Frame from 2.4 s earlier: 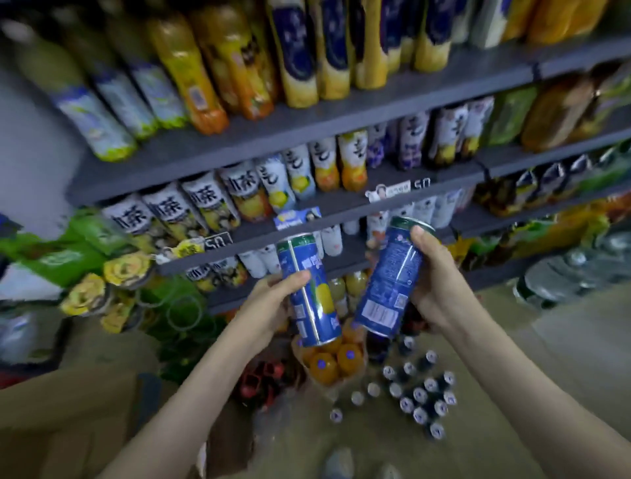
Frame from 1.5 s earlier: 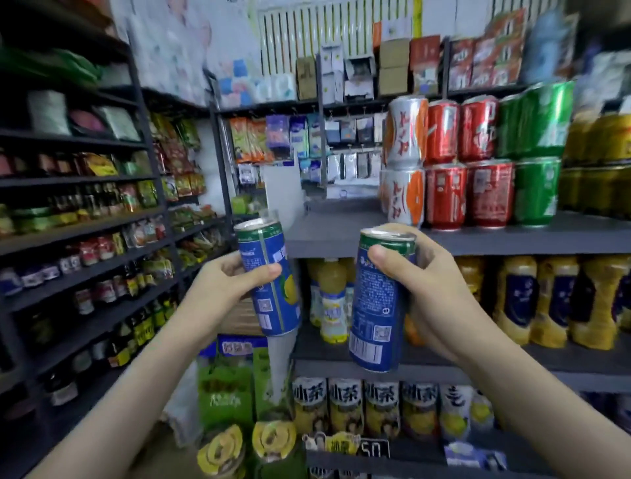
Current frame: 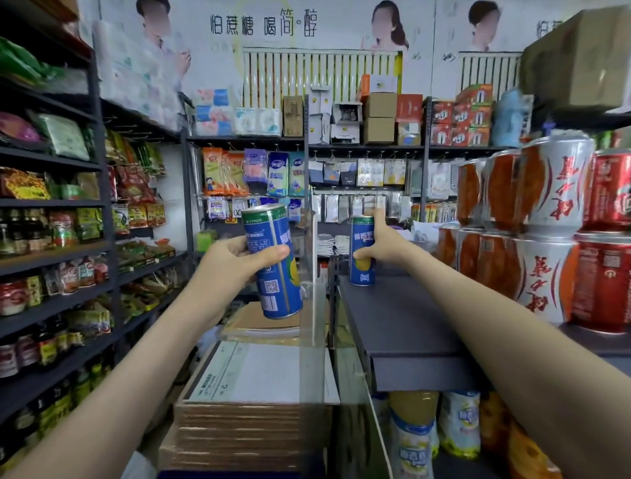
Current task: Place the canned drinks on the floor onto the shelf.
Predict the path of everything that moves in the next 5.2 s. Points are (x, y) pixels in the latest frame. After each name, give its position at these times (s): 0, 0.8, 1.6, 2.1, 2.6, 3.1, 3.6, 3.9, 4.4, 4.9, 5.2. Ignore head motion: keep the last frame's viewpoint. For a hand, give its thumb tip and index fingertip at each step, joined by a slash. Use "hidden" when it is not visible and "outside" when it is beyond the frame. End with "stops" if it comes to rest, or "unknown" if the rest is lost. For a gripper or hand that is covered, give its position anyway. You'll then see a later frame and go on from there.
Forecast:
blue can with green rim and yellow fruit: (273, 262) (377, 265) (377, 258) (373, 255) (380, 257) stops
left hand: (286, 251)/(285, 240) (399, 259)/(386, 248) (386, 274)/(363, 248) (379, 276)/(360, 238) (473, 324)/(432, 256) outside unknown
right hand: (355, 253)/(370, 213) (374, 212)/(360, 214) (378, 252)/(376, 215) (374, 264)/(380, 206) (483, 316)/(472, 266) outside unknown

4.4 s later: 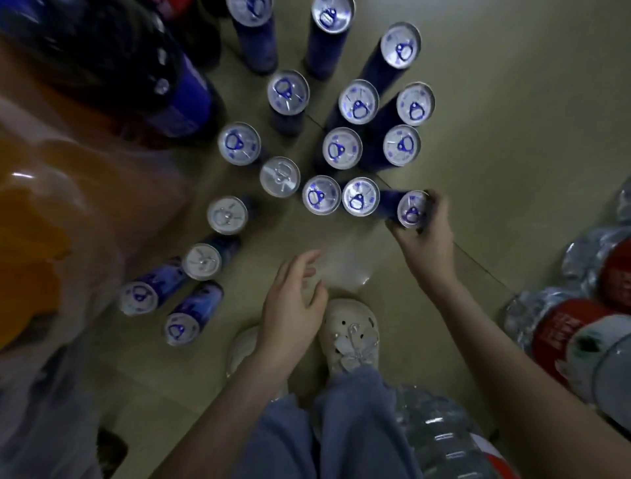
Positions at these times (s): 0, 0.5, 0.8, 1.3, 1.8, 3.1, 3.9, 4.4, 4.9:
blue and white almond drink can: (404, 207) (349, 263) (294, 268) (375, 251) (380, 238) stops
left hand: (321, 283)/(322, 253) (362, 292)/(348, 262) (307, 294)/(297, 265) (280, 289)/(259, 247) (234, 286)/(207, 241) unknown
right hand: (387, 219)/(416, 194) (379, 235)/(362, 221) (349, 238)/(367, 218) (359, 257)/(382, 232) (353, 251)/(395, 213) unknown

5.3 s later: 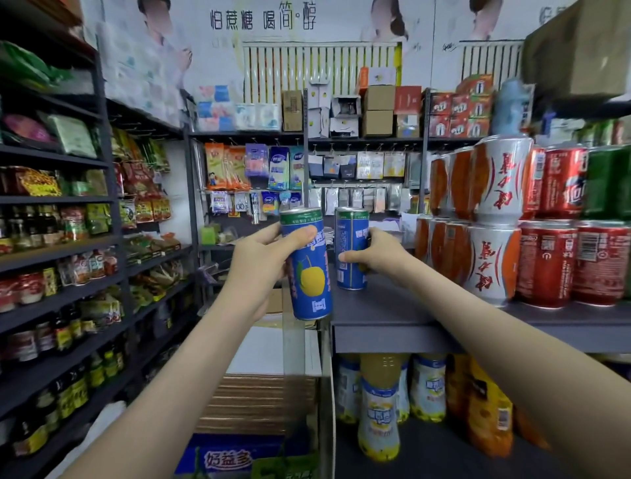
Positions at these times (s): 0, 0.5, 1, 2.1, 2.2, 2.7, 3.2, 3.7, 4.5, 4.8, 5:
blue can with green rim and yellow fruit: (307, 264) (343, 260) (355, 257) stops
left hand: (311, 232)/(310, 226) (353, 234)/(350, 226) (364, 261)/(347, 237) outside outside outside outside outside outside outside outside
right hand: (337, 259)/(351, 244) (362, 248)/(365, 229) (343, 279)/(351, 250) outside outside outside unknown

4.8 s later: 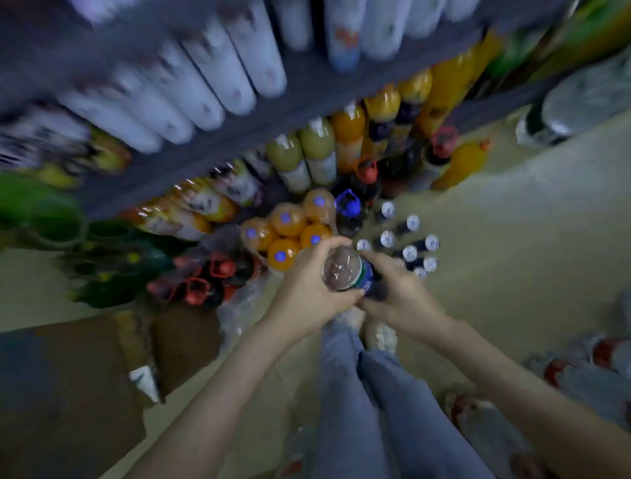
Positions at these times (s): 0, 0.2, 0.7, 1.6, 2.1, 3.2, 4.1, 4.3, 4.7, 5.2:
blue can with green rim and yellow fruit: (353, 272) (270, 210) hidden hidden hidden hidden hidden hidden hidden hidden
blue and white almond drink can: (398, 306) (398, 306) (398, 306) (398, 306) (398, 306) (398, 306) (398, 306) (398, 307) (396, 291) (366, 285)
left hand: (362, 295)/(352, 246) (295, 266)/(217, 155) unknown
right hand: (354, 299)/(356, 259) (285, 273)/(276, 183) unknown

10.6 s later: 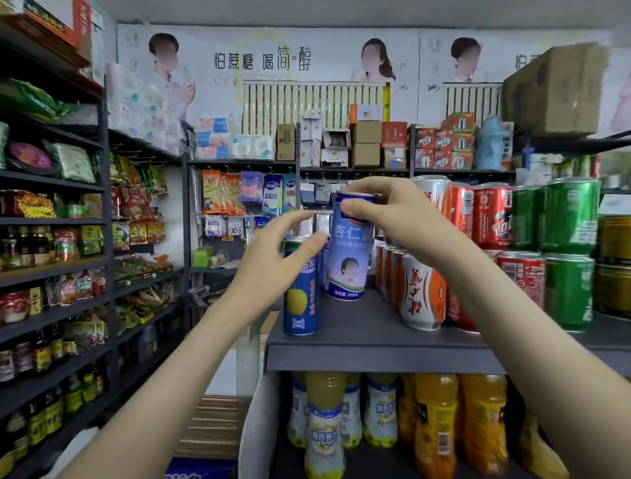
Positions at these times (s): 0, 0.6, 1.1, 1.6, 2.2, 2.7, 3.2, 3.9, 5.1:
blue and white almond drink can: (350, 246) (346, 280) (341, 275) (336, 272) (331, 269) (344, 268) (343, 265) (343, 262) (457, 324)
left hand: (329, 234)/(318, 210) (307, 273)/(306, 230) (308, 294)/(312, 233) (307, 297)/(313, 231) (309, 299)/(315, 232) (309, 296)/(313, 232) (309, 297)/(312, 236) (308, 299)/(311, 237) (483, 455)/(445, 378)
right hand: (340, 202)/(338, 193) (332, 265)/(337, 237) (336, 290)/(341, 231) (332, 294)/(345, 230) (331, 288)/(343, 229) (346, 279)/(349, 227) (348, 277)/(341, 227) (351, 269)/(347, 226) (485, 420)/(467, 373)

